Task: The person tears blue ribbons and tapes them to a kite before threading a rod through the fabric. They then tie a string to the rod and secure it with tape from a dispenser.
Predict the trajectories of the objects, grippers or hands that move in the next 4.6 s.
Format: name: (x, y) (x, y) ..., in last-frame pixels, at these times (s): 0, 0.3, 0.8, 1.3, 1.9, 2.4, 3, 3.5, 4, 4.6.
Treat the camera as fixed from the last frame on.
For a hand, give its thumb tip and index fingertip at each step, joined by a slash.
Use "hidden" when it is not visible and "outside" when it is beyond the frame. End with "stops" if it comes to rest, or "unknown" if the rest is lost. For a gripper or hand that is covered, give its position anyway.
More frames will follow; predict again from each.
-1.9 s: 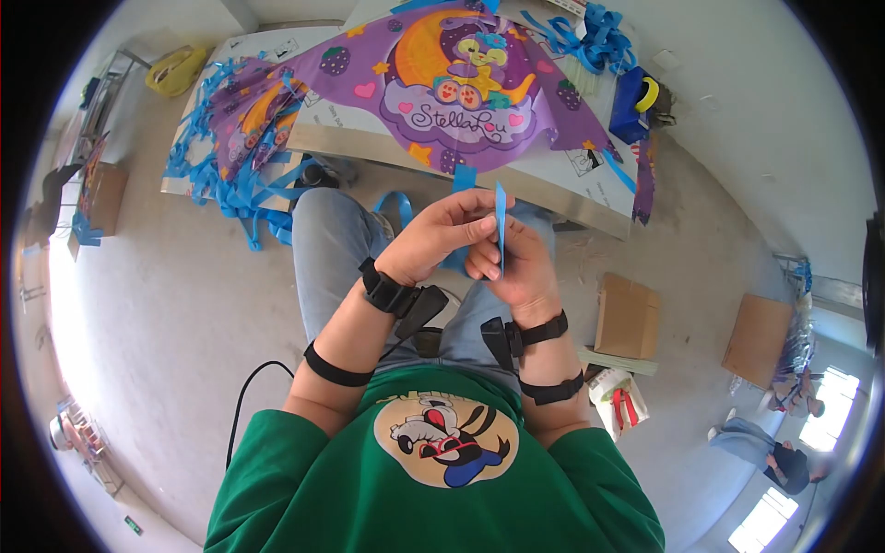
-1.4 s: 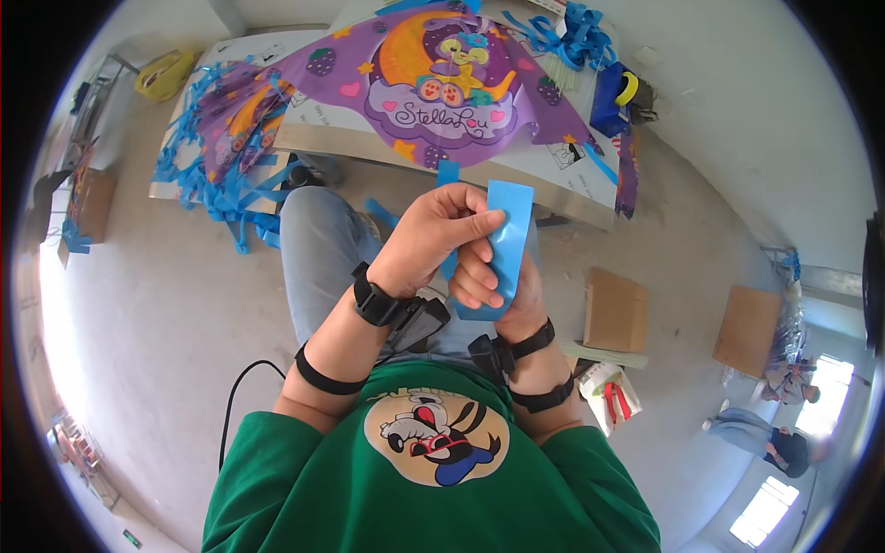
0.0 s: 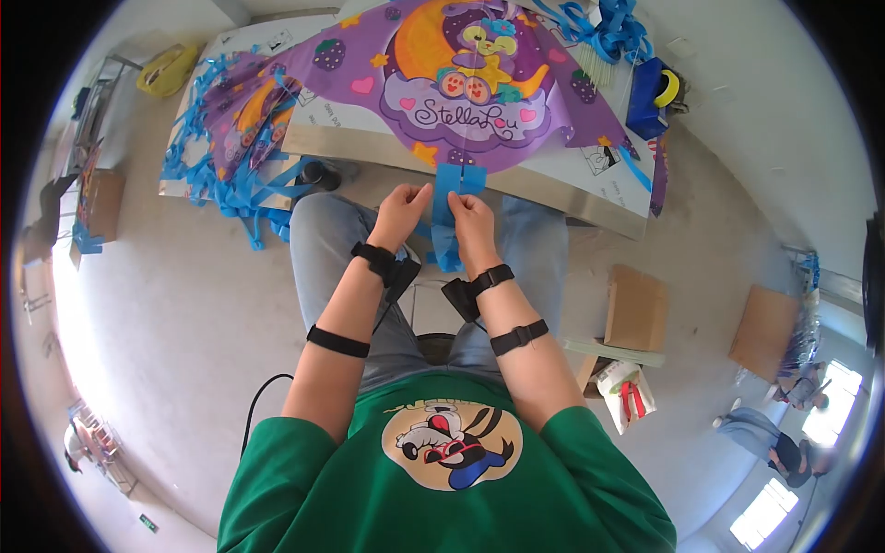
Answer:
purple StellaLou kite: (460, 77) (463, 77) (469, 79) (469, 78) (468, 78) (467, 78) (467, 76) (468, 76) (474, 71) (494, 60)
blue ribbon strip: (445, 221) (442, 220) (440, 214) (440, 214) (440, 213) (440, 213) (440, 213) (440, 214) (444, 209) (463, 210)
left hand: (428, 188)/(422, 197) (442, 172)/(436, 187) stops

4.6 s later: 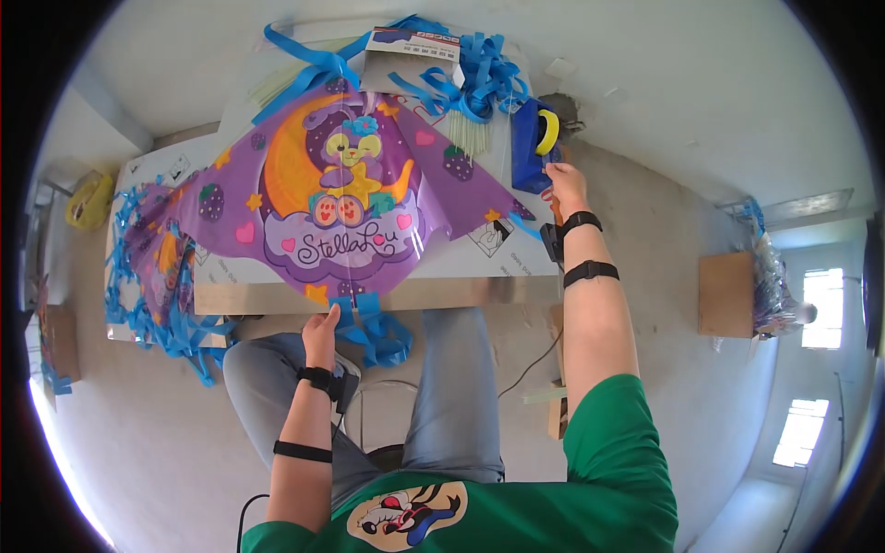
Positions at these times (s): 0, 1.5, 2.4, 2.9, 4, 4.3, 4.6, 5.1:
purple StellaLou kite: (342, 194) (332, 199) (324, 200) (327, 199) (326, 202) (329, 202) (328, 200) (329, 191)
blue ribbon strip: (368, 336) (362, 342) (359, 341) (361, 342) (360, 340) (363, 344) (358, 344) (384, 345)
left hand: (334, 304)/(336, 317) (336, 303)/(339, 316) (338, 303)/(338, 319) (338, 303)/(339, 319) (332, 310)/(338, 314) (330, 311)/(337, 318) (319, 316)/(328, 323) (349, 260)/(325, 238)
right hand: (549, 164)/(546, 168) (347, 288)/(346, 283) (338, 294)/(349, 289) (341, 290)/(351, 284) (339, 299)/(354, 294) (340, 302)/(356, 294) (335, 289)/(354, 294) (370, 288)/(376, 293)

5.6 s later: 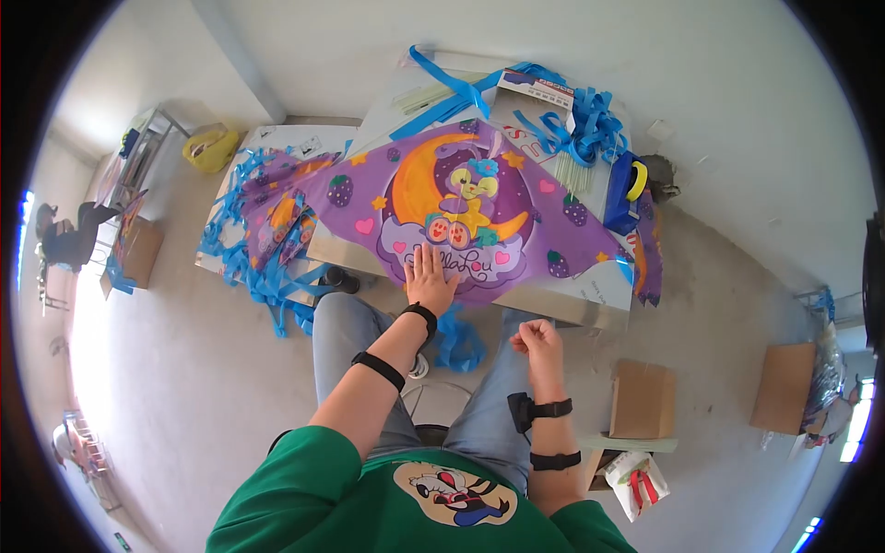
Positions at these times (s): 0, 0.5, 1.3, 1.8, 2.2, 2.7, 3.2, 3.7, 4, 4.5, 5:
purple StellaLou kite: (449, 212) (447, 212) (456, 211) (452, 219) (452, 230) (456, 244) (456, 237) (460, 216) (465, 245) (483, 258) (470, 271)
left hand: (457, 276)/(433, 247) (443, 263)/(437, 251) (454, 271)/(433, 241) (452, 274)/(429, 239) (457, 285)/(433, 248) (454, 272)/(436, 244) (436, 270)/(432, 259) (481, 280)/(472, 243) (385, 235)/(383, 220) (400, 212)/(395, 215) (407, 190)/(416, 186)
right hand: (523, 325)/(522, 330) (547, 346)/(545, 349) (553, 370)/(552, 371) (553, 331)/(551, 336) (555, 331)/(553, 336) (551, 334)/(549, 340) (541, 319)/(539, 325) (460, 225)/(479, 234) (513, 236)/(522, 245) (517, 284)/(524, 302) (466, 345)/(470, 350)

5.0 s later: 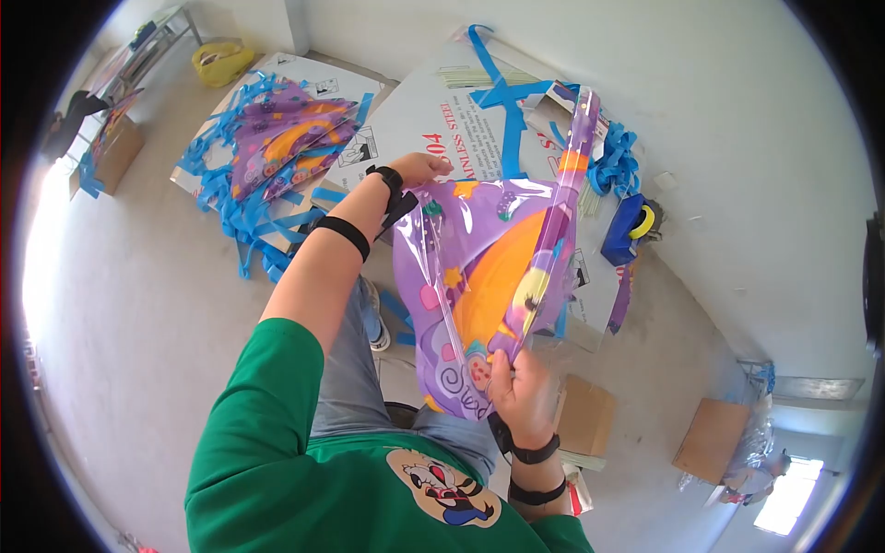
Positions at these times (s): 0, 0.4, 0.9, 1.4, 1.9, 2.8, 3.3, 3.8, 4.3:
purple StellaLou kite: (498, 276) (504, 288) (572, 284) (622, 316) (671, 401) (626, 505) (642, 450) (593, 342) (491, 295)
left hand: (443, 174)/(451, 171) (440, 164)/(448, 160) (448, 183)/(449, 200) (466, 279)/(475, 259) (471, 330)/(470, 322) (464, 431)/(487, 438) (481, 412)/(494, 406) (477, 330)/(478, 314) (440, 241)/(437, 228)
right hand: (498, 354)/(498, 358) (486, 385)/(485, 375) (586, 384)/(583, 374) (644, 419)/(652, 404) (704, 463)/(697, 456) (663, 480)/(657, 468) (704, 467)/(700, 455) (681, 388)/(676, 388) (552, 322)/(556, 316)

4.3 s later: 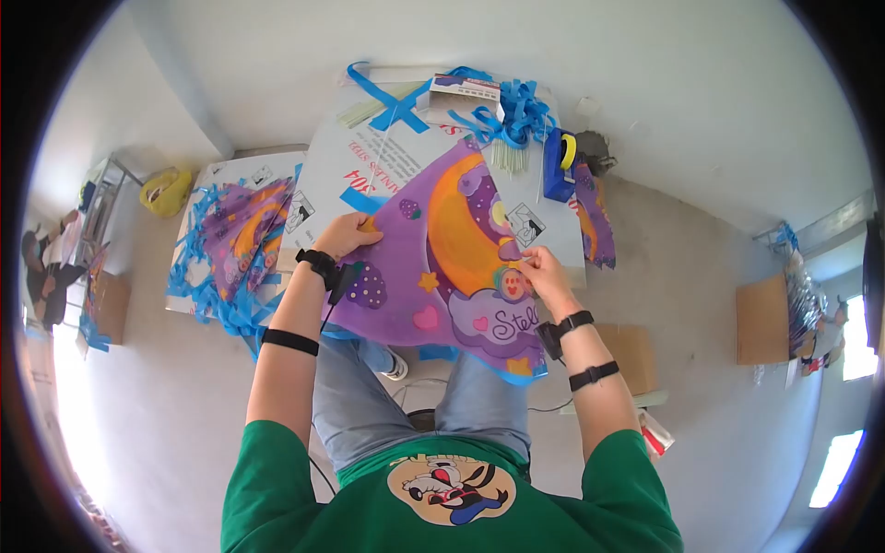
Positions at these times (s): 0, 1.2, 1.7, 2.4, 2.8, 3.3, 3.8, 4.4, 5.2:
purple StellaLou kite: (449, 263) (460, 260) (471, 262) (482, 251) (475, 245) (462, 246) (457, 245) (454, 245) (541, 123)
thin white kite rod: hidden hidden hidden hidden hidden (690, 344) (668, 249) (650, 242) (656, 220)
left hand: (382, 236)/(378, 229) (474, 257)/(479, 231) (474, 251)/(482, 227) (481, 251)/(487, 225) (479, 254)/(485, 224) (472, 224)/(463, 202) (380, 248)/(353, 233) (363, 222)/(361, 220) (411, 126)/(406, 124)
right hand: (520, 263)/(522, 256) (595, 331)/(592, 332) (578, 420)/(576, 421) (577, 393)/(577, 396) (597, 399)/(607, 403) (609, 407)/(620, 402) (593, 377)/(602, 367) (577, 383)/(586, 374) (584, 373)/(591, 363)

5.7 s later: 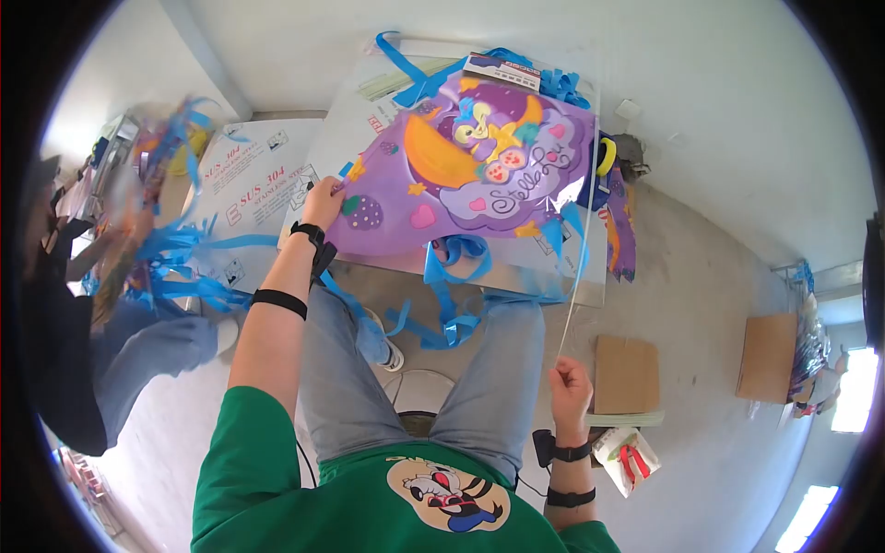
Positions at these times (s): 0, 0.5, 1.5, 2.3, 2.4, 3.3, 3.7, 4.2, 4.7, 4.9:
purple StellaLou kite: (467, 166) (447, 188) (459, 188) stops
thin white kite rod: (588, 214) (478, 204) (462, 197) (478, 192) (474, 191) (469, 192) (474, 197) (466, 191) stops
left hand: (343, 193)/(338, 188) (340, 232)/(334, 224) (444, 203)/(448, 188) (466, 204)/(468, 179) (464, 206)/(466, 182) stops
right hand: (553, 372)/(559, 361) (559, 314)/(558, 304) (544, 298)/(543, 290) (561, 277)/(558, 270) (558, 282)/(554, 274) (551, 279)/(550, 276) (561, 296)/(562, 295) (552, 284)/(552, 282) (549, 277)/(548, 275) (550, 276)/(549, 274)

